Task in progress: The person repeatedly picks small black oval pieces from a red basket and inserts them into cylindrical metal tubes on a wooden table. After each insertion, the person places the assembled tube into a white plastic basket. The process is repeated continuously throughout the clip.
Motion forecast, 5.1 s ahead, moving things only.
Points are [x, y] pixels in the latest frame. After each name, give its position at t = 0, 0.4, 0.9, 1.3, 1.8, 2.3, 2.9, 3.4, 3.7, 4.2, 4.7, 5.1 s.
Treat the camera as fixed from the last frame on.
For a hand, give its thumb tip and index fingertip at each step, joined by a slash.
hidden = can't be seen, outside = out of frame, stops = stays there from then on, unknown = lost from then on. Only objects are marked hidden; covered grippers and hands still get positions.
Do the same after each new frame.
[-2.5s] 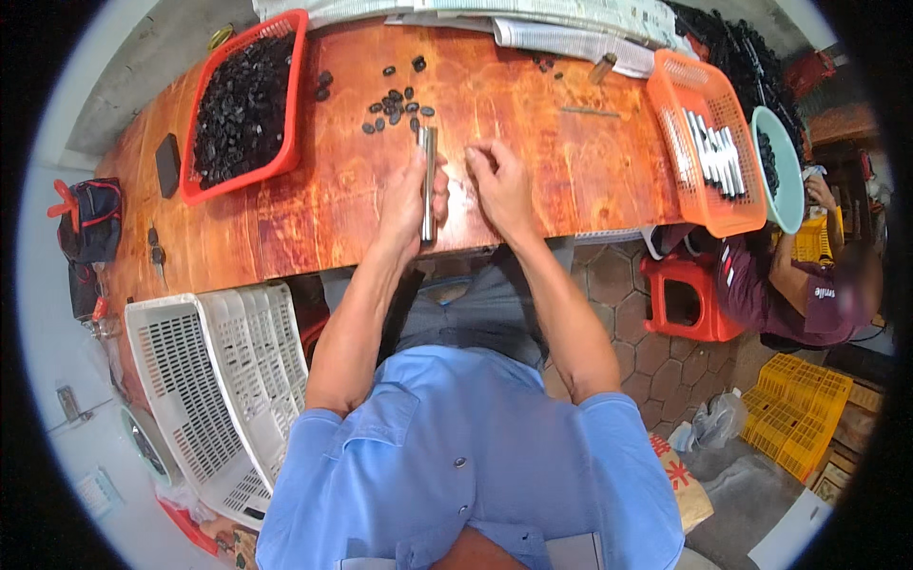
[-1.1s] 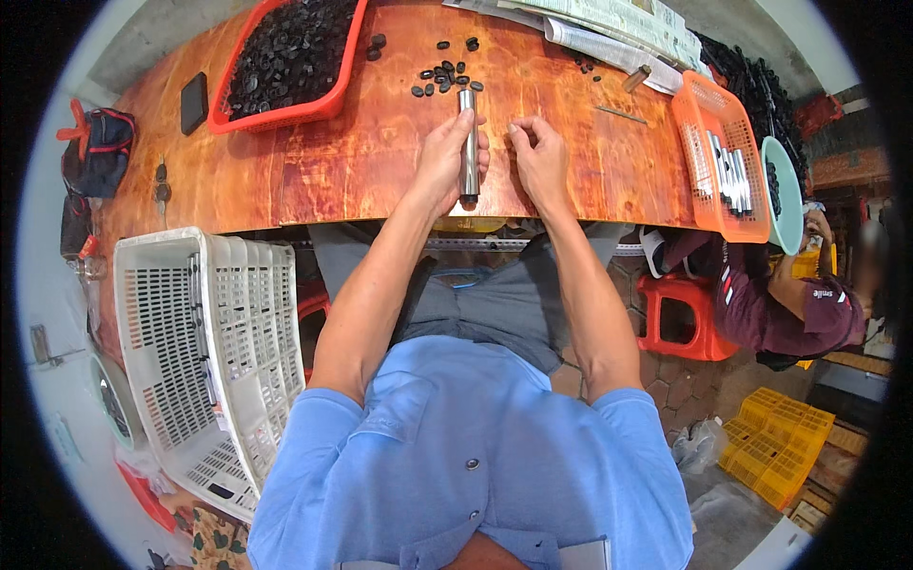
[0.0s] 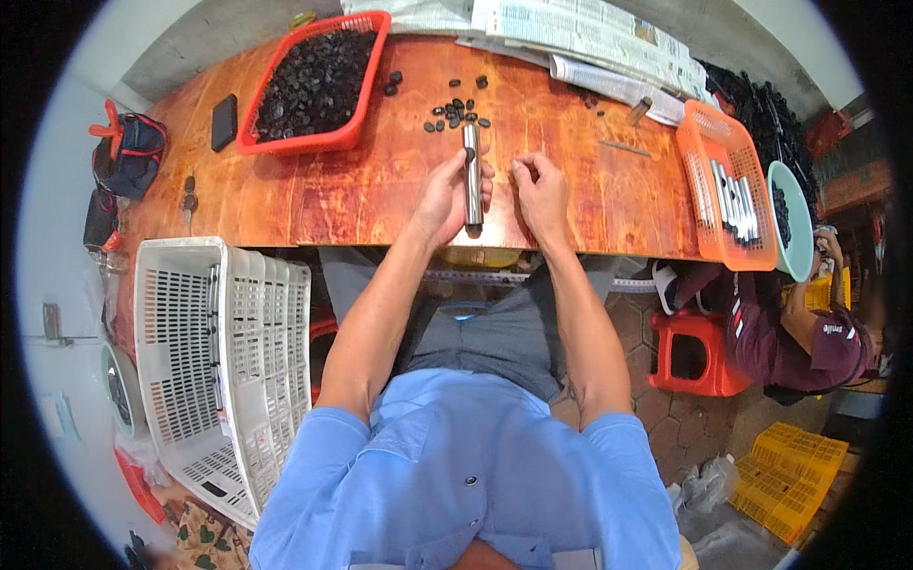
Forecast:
silver metal tube: [472, 178] [474, 174] [478, 175] [501, 172] [480, 173] [484, 170] [482, 164] [490, 174] stops
left hand: [460, 148]/[488, 148] [465, 148]/[488, 145] [474, 152]/[488, 150] [513, 169]/[508, 151] [481, 156]/[490, 150] [487, 163]/[490, 150] [482, 155]/[489, 141] [489, 165]/[499, 150] [494, 165]/[501, 147] stops
right hand: [518, 161]/[518, 162] [517, 162]/[516, 162] [515, 161]/[514, 159] [519, 163]/[516, 162] [517, 165]/[516, 165] [512, 178]/[512, 173] [513, 148]/[516, 135] [632, 157]/[633, 135] [637, 168]/[635, 155] [625, 167]/[625, 159] stops

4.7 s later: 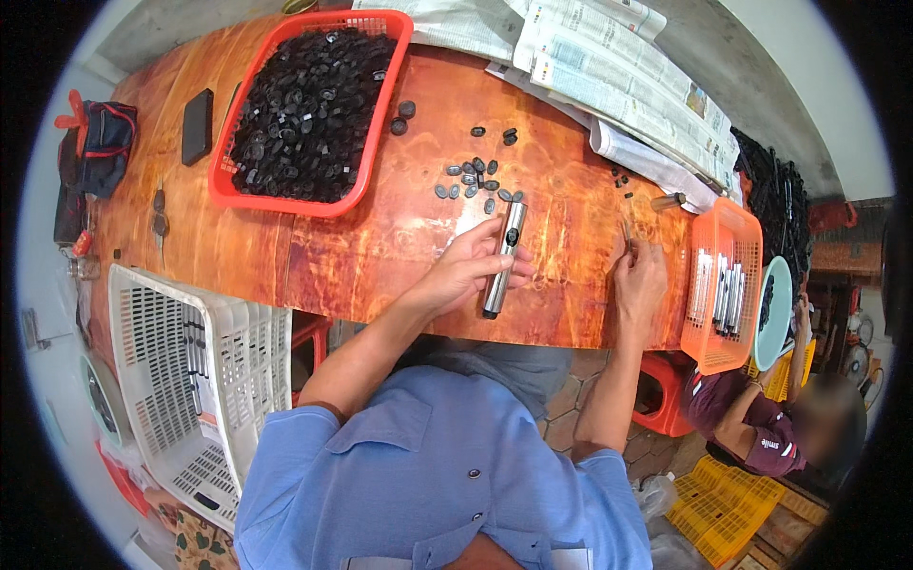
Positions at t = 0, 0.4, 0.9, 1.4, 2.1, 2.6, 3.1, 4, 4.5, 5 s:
silver metal tube: [504, 259] [504, 258] [514, 247] [499, 261] [495, 232] [511, 280] [509, 276] [511, 279] [495, 286] [476, 293]
left hand: [510, 256]/[518, 225] [510, 252]/[518, 219] [518, 272]/[528, 245] [501, 253]/[504, 274] [482, 202]/[515, 231] [497, 224]/[538, 237] [498, 233]/[527, 235] [502, 239]/[523, 238] [498, 261]/[516, 248] [478, 277]/[497, 256]
right hand: [634, 253]/[637, 241] [633, 246]/[638, 237] [631, 245]/[636, 237] [629, 248]/[633, 238] [623, 246]/[627, 239] [626, 245]/[632, 237] [630, 246]/[633, 237] [630, 246]/[633, 237] [590, 226]/[592, 218] [508, 186]/[512, 170]

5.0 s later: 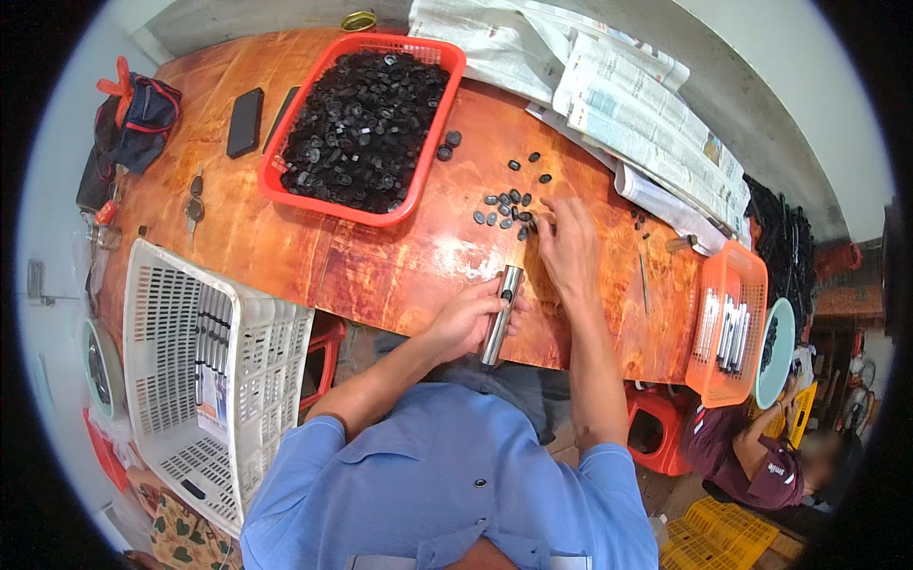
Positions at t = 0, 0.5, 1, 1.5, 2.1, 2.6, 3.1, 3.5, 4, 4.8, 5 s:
silver metal tube: [501, 315] [496, 331] [487, 343] [484, 334] [496, 313] [495, 311] [496, 313] [495, 314] [505, 315] [510, 315] [512, 315]
handful of black oval pieces: hidden hidden hidden [368, 87] [567, 199] [570, 217] stops
left hand: [505, 299]/[523, 282] [505, 299]/[516, 280] [494, 289]/[503, 278] [489, 291]/[498, 275] [501, 300]/[517, 276] [501, 298]/[517, 275] [501, 301]/[517, 277] [499, 299]/[515, 276] [514, 300]/[525, 284] [517, 307]/[530, 280] [518, 308]/[532, 277]
right hand: [539, 218]/[544, 204] [336, 148]/[349, 100] [331, 137]/[337, 132] [358, 87]/[369, 91] [558, 199]/[566, 199] [577, 209]/[588, 199] [564, 257]/[572, 246] [565, 238]/[569, 227] [583, 250]/[588, 238] [585, 260]/[589, 255] [577, 271]/[584, 258]

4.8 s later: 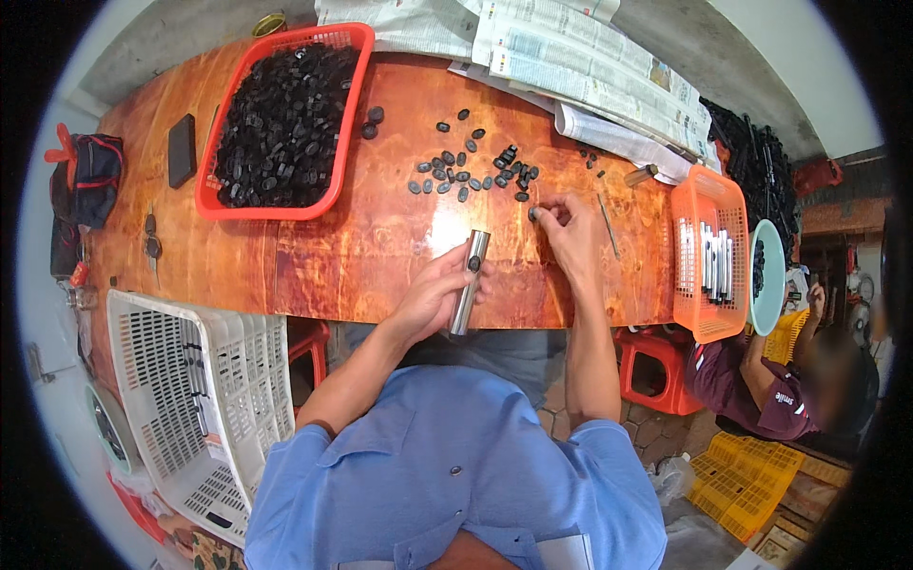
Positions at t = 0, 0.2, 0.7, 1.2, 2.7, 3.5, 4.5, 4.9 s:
silver metal tube: [469, 282] [471, 282] [474, 281] [476, 283] [490, 302] [505, 265] [510, 277] [504, 277]
black oval piece: [534, 215] [534, 217] [498, 256] [481, 266] [502, 288] hidden hidden hidden
left hand: [473, 272]/[484, 242] [475, 273]/[486, 239] [470, 262]/[487, 238] [474, 262]/[488, 241] [502, 286]/[508, 299] [491, 282]/[501, 251] [490, 287]/[502, 264] [499, 290]/[498, 266]
right hand: [541, 210]/[545, 205] [534, 224]/[539, 209] [505, 265]/[510, 247] [488, 277]/[490, 258] [521, 265]/[528, 241] [529, 266]/[524, 254] [528, 285]/[529, 272] [517, 226]/[533, 212]

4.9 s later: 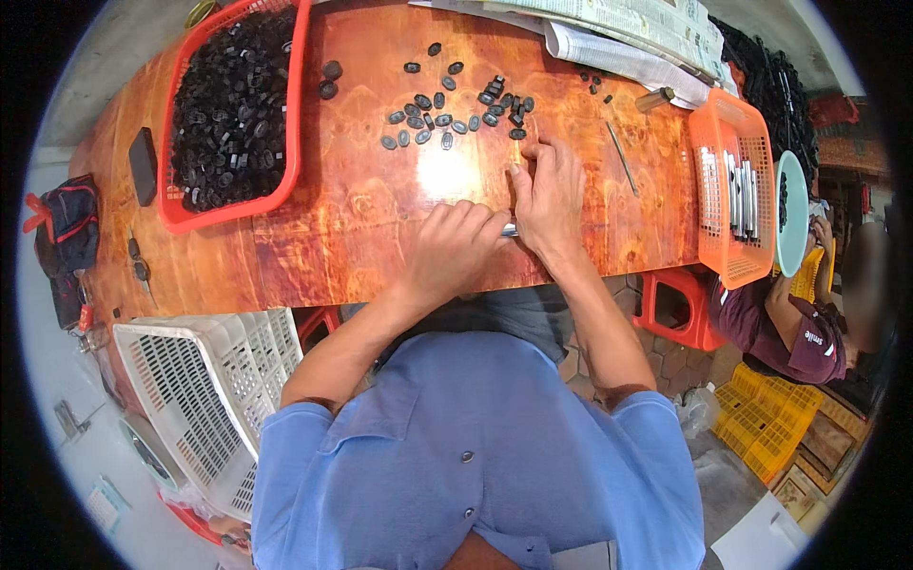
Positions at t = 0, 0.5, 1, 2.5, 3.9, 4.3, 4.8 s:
silver metal tube: [506, 229] [507, 243] [509, 239] [177, 411] [236, 406] stops
left hand: [502, 245]/[498, 218] [498, 257]/[502, 228] [500, 253]/[506, 220] [175, 412]/[159, 404] [241, 406]/[238, 405] [242, 404]/[233, 407] [242, 397]/[233, 398]
right hand: [514, 169]/[531, 151] [516, 184]/[539, 152] [516, 183]/[542, 140] [526, 155]/[540, 123] [349, 312]/[309, 263] stops

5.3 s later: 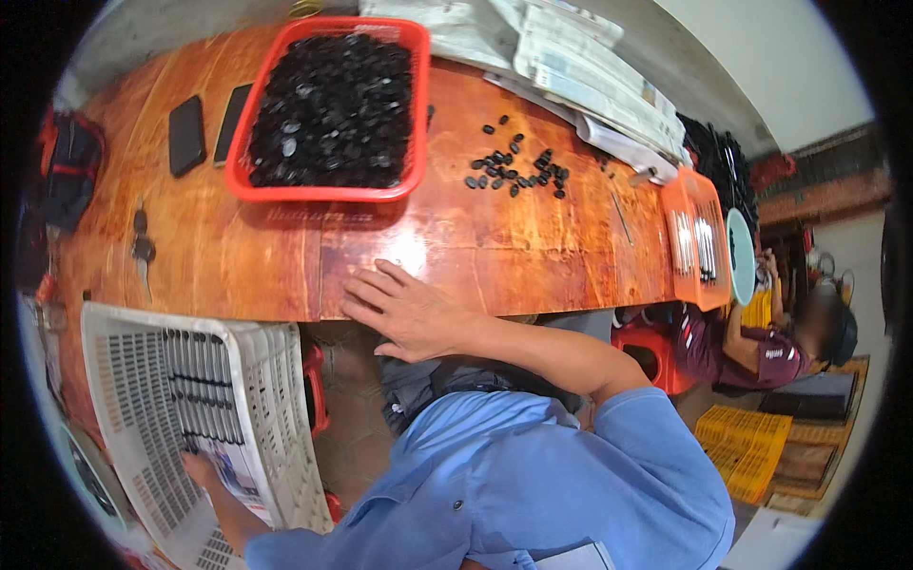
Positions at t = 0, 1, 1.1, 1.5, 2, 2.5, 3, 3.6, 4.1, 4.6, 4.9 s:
silver metal tube: hidden hidden hidden hidden [661, 243] [529, 254] stops
black oval piece: [559, 194] [559, 194] [559, 194] [559, 194] [559, 194] [559, 194] [558, 195] [548, 216] [556, 217] [561, 221] [551, 234]
left hand: [199, 453]/[187, 451] [163, 334]/[136, 303] [334, 268]/[340, 230] [544, 278]/[551, 271] [549, 265]/[545, 242] [535, 245]/[526, 223] [530, 243]/[522, 217] [530, 244]/[523, 217] [532, 244]/[528, 222] stops
right hand: [382, 351]/[348, 301] [698, 241]/[704, 232] [709, 250]/[713, 244] [693, 257]/[696, 256] [658, 268]/[652, 256] [556, 257]/[549, 258] [551, 198]/[555, 191] [551, 212]/[550, 206] [554, 223]/[555, 211] [558, 230]/[558, 216] [549, 243]/[548, 229]

